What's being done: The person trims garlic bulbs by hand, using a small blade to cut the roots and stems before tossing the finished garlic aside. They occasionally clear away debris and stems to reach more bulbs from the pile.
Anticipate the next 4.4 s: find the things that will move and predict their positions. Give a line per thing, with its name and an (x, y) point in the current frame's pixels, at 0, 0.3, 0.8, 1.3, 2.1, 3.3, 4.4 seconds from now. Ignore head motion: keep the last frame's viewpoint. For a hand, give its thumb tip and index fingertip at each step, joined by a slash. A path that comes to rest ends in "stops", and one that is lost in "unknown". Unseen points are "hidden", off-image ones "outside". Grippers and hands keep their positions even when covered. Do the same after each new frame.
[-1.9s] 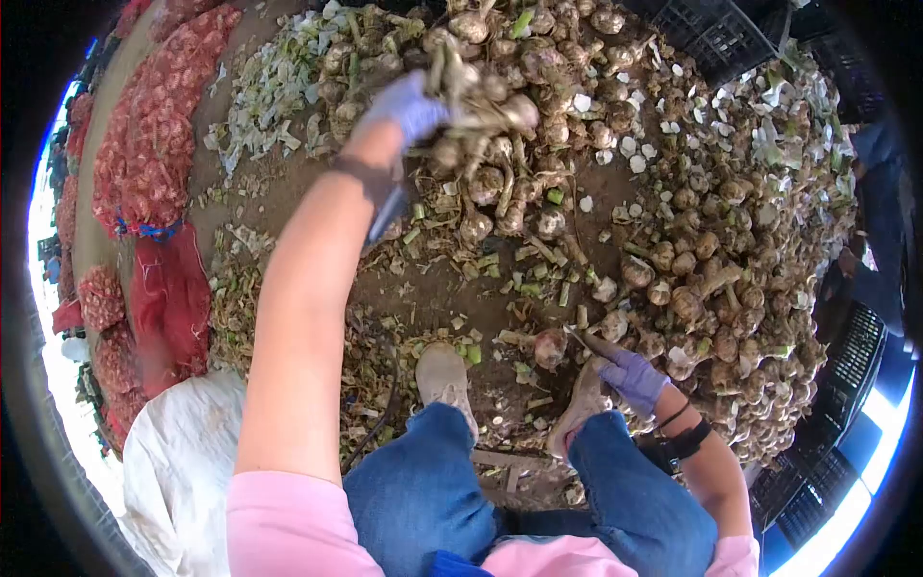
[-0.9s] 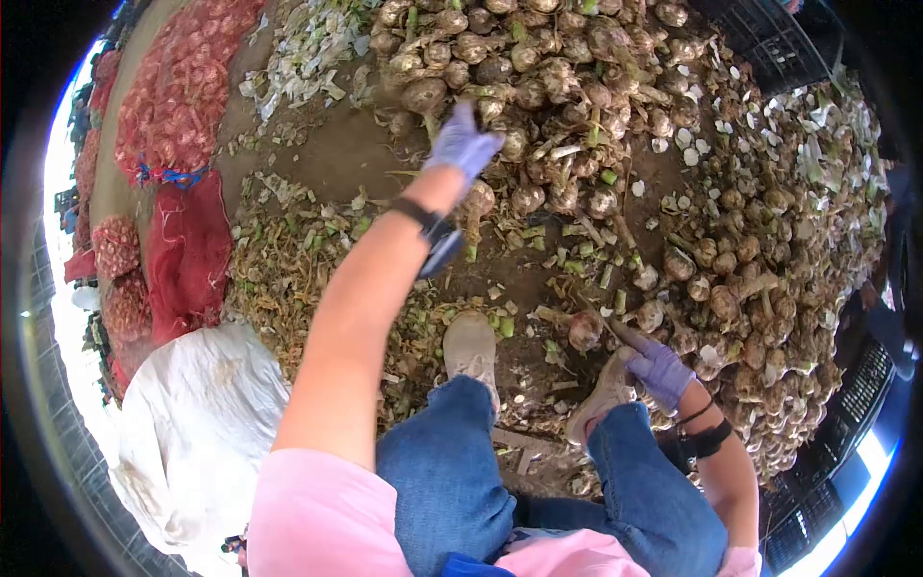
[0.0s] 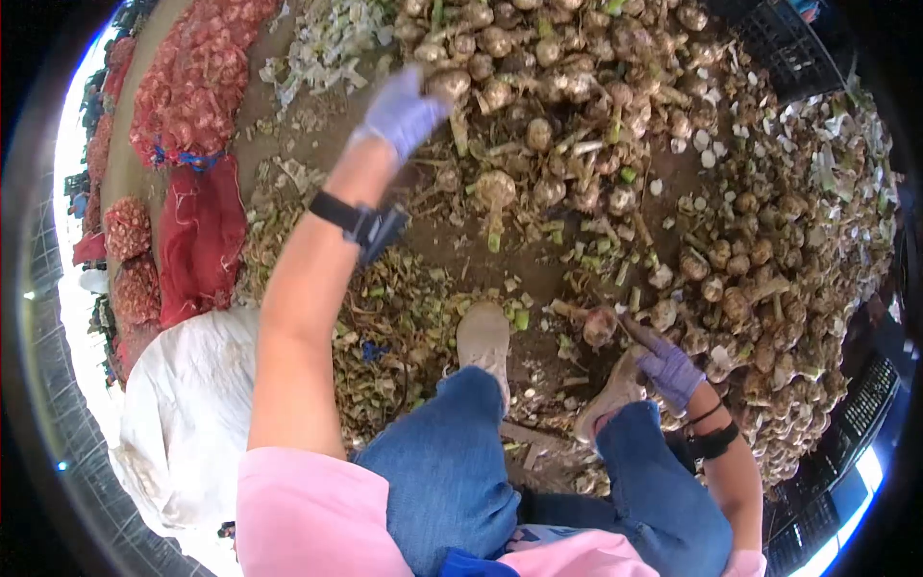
wide steel knife: (635, 330) (634, 327) (596, 311) (575, 347) (653, 299) (626, 286) (574, 241)
brown garlic bulb: (447, 179) (450, 177) (593, 255) (628, 303) (603, 342) (569, 265) (557, 258)
left hand: (449, 100)/(430, 67) (456, 197)/(443, 165) (587, 280)/(598, 228) (627, 374)/(642, 294) (611, 374)/(624, 344) (581, 278)/(573, 257) (565, 266)/(568, 247)
right hand: (636, 358)/(630, 323) (638, 354)/(635, 322) (636, 366)/(633, 310) (631, 386)/(617, 339) (684, 370)/(668, 316) (632, 314)/(625, 281) (594, 266)/(585, 241)

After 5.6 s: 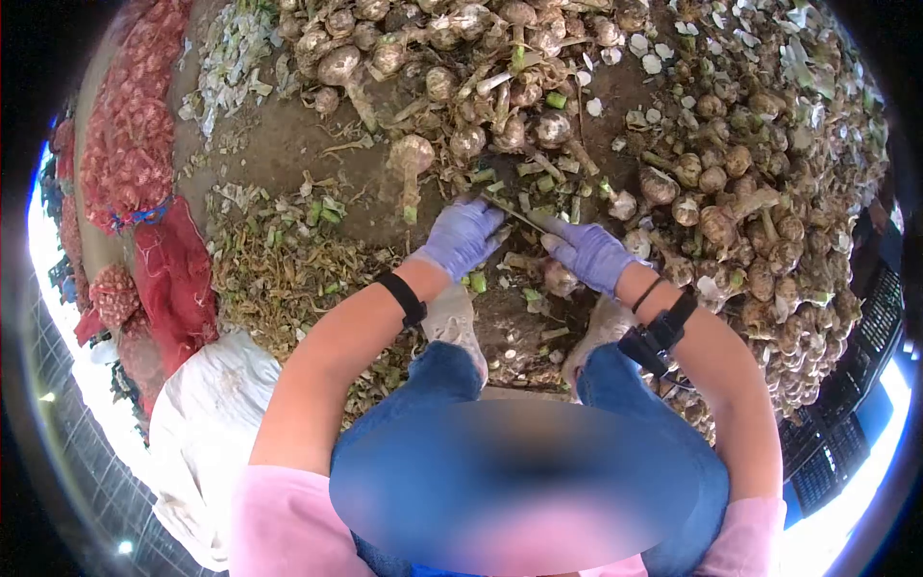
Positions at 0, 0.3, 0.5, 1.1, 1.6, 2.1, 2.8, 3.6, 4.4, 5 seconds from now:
wide steel knife: (513, 212) (503, 206) (521, 223) (533, 234) (543, 272) (553, 313) (647, 282) (532, 288) (475, 333) (600, 230)
brown garlic bulb: (493, 228) (492, 231) (493, 236) (479, 246) (675, 279) hidden hidden hidden hidden hidden
large pale garlic bulb: (412, 153) (412, 153) (412, 153) (412, 153) (412, 153) (412, 153) (414, 158) (482, 214) (524, 266) (497, 314)
left hand: (503, 233)/(498, 216) (502, 239)/(500, 224) (502, 240)/(500, 226) (488, 256)/(494, 231) (627, 255)/(637, 213) (532, 232)/(556, 208) (419, 173)/(391, 144) (508, 286)/(485, 173) (564, 349)/(529, 229) (520, 360)/(522, 325)
right hand: (547, 242)/(537, 216) (531, 227)/(523, 208) (552, 245)/(543, 221) (570, 262)/(566, 238) (608, 318)/(593, 278) (594, 342)/(571, 304) (664, 329)/(662, 278) (598, 350)/(575, 297) (549, 375)/(530, 336) (644, 317)/(631, 249)

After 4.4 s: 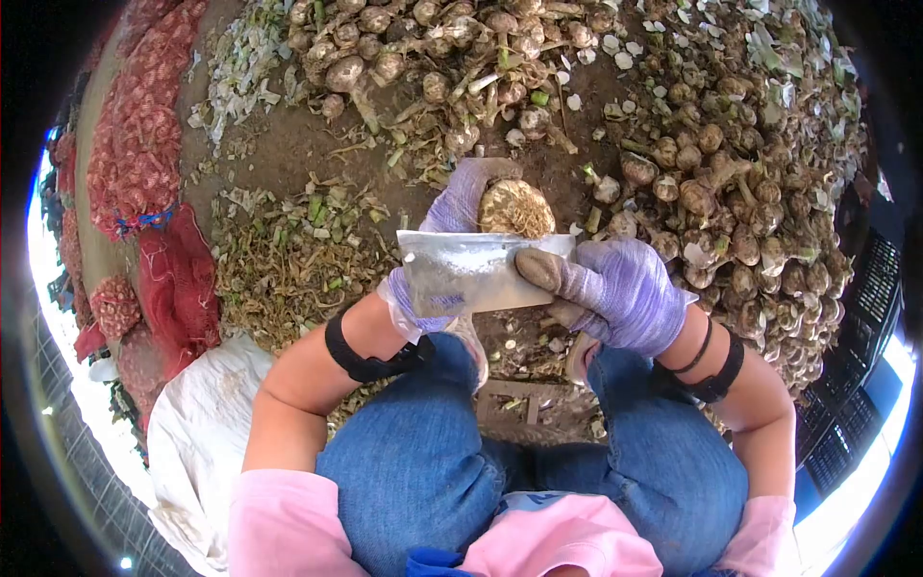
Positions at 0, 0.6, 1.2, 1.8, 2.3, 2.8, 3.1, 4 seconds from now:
wide steel knife: (473, 271) (579, 184) (617, 209) (615, 210) (614, 211) (554, 216) (502, 250) (593, 181)
large pale garlic bulb: (513, 211) (493, 258) (522, 238) (866, 330) hidden hidden hidden hidden
reddish garlic bulb: (553, 239) (553, 239) (553, 239) (878, 387) hidden hidden hidden hidden
small brown garlic bulb: (485, 200) (485, 200) (485, 200) (485, 200) (485, 200) (499, 189) (531, 202) (518, 264)
left hand: (556, 286)/(516, 177) (517, 303)/(516, 264) (533, 254)/(548, 225) (827, 376)/(847, 283) (464, 198)/(467, 165) (519, 225)/(502, 179) (545, 229)/(566, 203) (540, 308)/(550, 256)
right hand: (545, 312)/(523, 268) (627, 251)/(611, 204) (643, 255)/(633, 234) (688, 252)/(666, 232) (636, 256)/(627, 230) (605, 279)/(593, 217) (577, 300)/(545, 243) (641, 262)/(625, 213)

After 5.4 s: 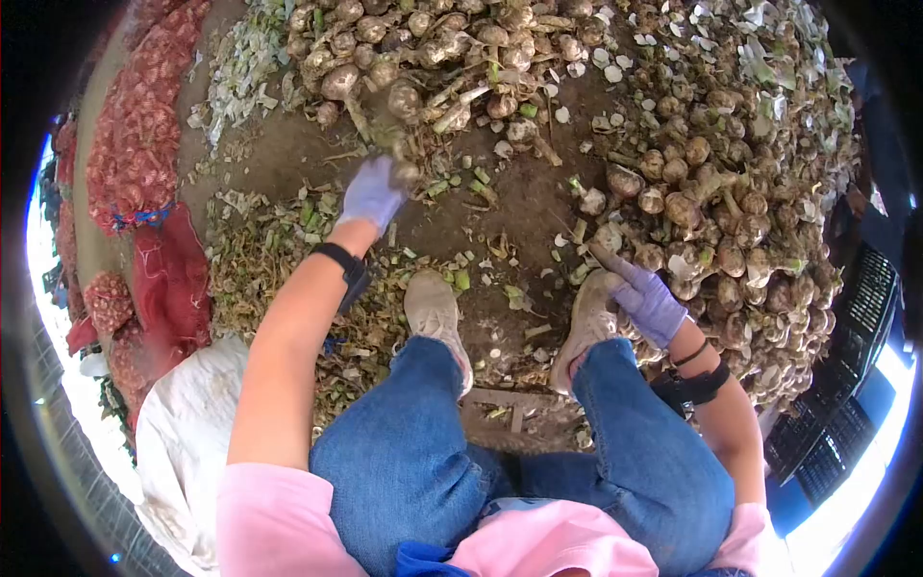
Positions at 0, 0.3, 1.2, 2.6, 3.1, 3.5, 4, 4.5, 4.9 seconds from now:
wide steel knife: (606, 257) (595, 248) (463, 275) (562, 208) (521, 194) (493, 190) (500, 200) (498, 277) (509, 267)
garlic bulb with green stem: (405, 176) (393, 205) (512, 225) (433, 239) (464, 203) (462, 199) (464, 202) hidden hidden
cut stems and husk scraps: hidden hidden hidden hidden hidden hidden (438, 159) (438, 159) (298, 201)
left hand: (400, 192)/(390, 163) (387, 231)/(373, 187) (519, 245)/(540, 211) (409, 190)/(416, 221) (476, 220)/(474, 205) (472, 223)/(472, 210) (470, 209)/(466, 200) (551, 225)/(563, 193) (340, 227)/(320, 199)
right hand: (608, 283)/(596, 253) (605, 281)/(595, 249) (541, 325)/(505, 270) (603, 271)/(584, 232) (548, 229)/(540, 207) (518, 215)/(511, 197) (525, 227)/(522, 207) (535, 299)/(523, 276) (549, 293)/(536, 265)

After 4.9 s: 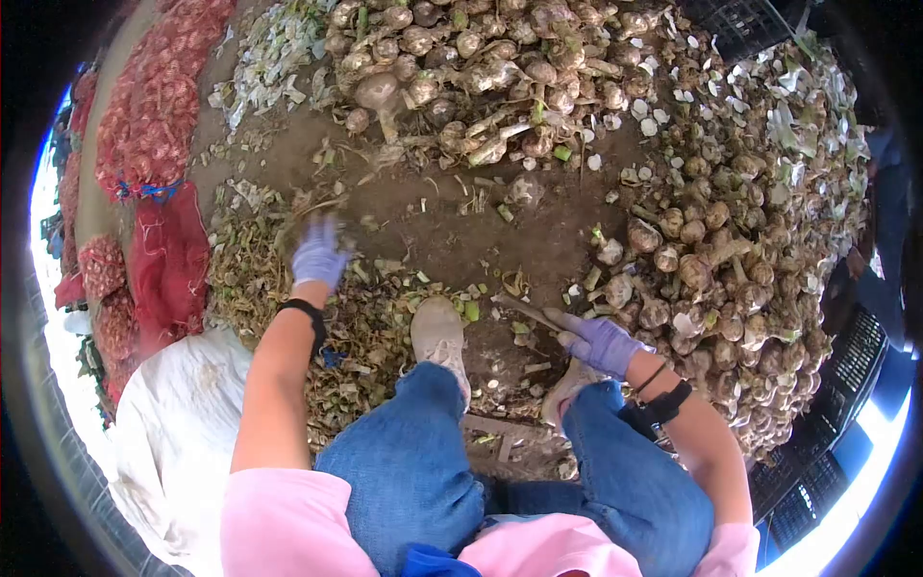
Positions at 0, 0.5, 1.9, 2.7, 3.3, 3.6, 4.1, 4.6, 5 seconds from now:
wide steel knife: (525, 309) (538, 300) (605, 238) (594, 310) (594, 265) (542, 293) (521, 323) (653, 252) (574, 288)
brown garlic bulb: (454, 136) (450, 133) (517, 289) (451, 216) hidden hidden hidden hidden hidden
garlic bulb with dry stem: (526, 189) (526, 189) (526, 189) (526, 189) (541, 197) (558, 256) (551, 288) (530, 330) (525, 338)
left hand: (356, 241)/(339, 208) (458, 163)/(447, 123) (536, 345)/(533, 281) (494, 226)/(487, 216) (553, 221)/(547, 173) (566, 265)/(576, 233) (556, 337)/(562, 252) (539, 361)/(545, 283) (516, 357)/(521, 330)
right hand: (561, 339)/(550, 309) (568, 331)/(562, 296) (623, 304)/(626, 259) (603, 341)/(595, 319) (614, 325)/(615, 277) (585, 351)/(580, 291) (573, 362)/(556, 315) (653, 298)/(662, 253) (617, 351)/(602, 289)

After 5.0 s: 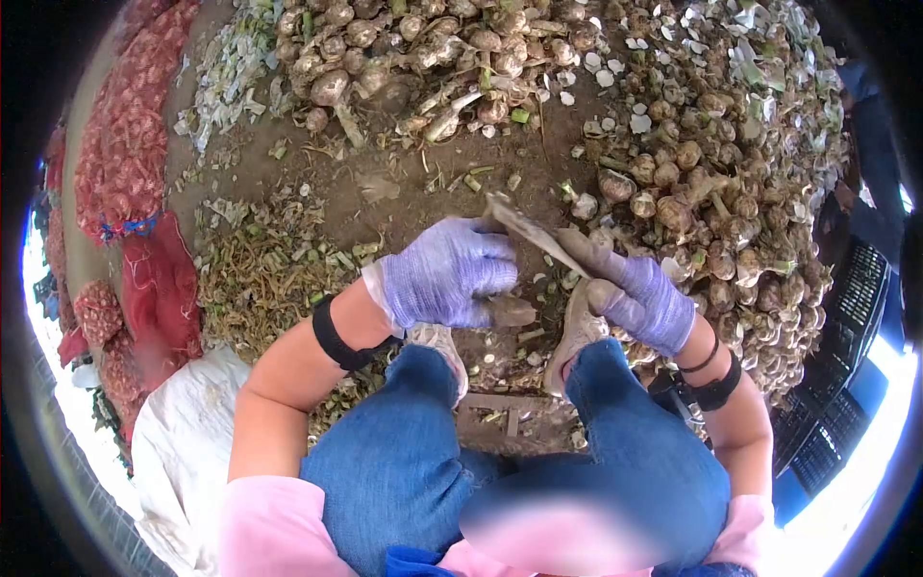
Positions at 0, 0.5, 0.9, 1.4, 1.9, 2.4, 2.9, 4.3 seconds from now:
wide steel knife: (537, 235) (542, 255) (545, 266) (603, 239) (507, 232) (462, 281) (559, 215) (456, 260)
garlic bulb with dry stem: (493, 293) (572, 256) hidden hidden hidden hidden hidden hidden
garlic bulb with stem: hidden hidden hidden (380, 129) (466, 176) (508, 220) (492, 299) hidden
garlic bulb with stem: hidden hidden hidden (395, 148) (395, 148) (395, 148) (395, 148) (499, 206)
left hand: (493, 318)/(492, 288) (568, 296)/(583, 218) (470, 110)/(467, 71) (396, 132)/(382, 119) (478, 232)/(482, 149) (533, 271)/(534, 204) (501, 329)/(502, 296) (517, 276)/(494, 172)
right hand: (593, 293)/(567, 232) (584, 307)/(572, 287) (579, 298)/(567, 269) (611, 249)/(607, 236) (572, 285)/(548, 217) (540, 313)/(501, 256) (608, 274)/(588, 224) (533, 304)/(492, 247)

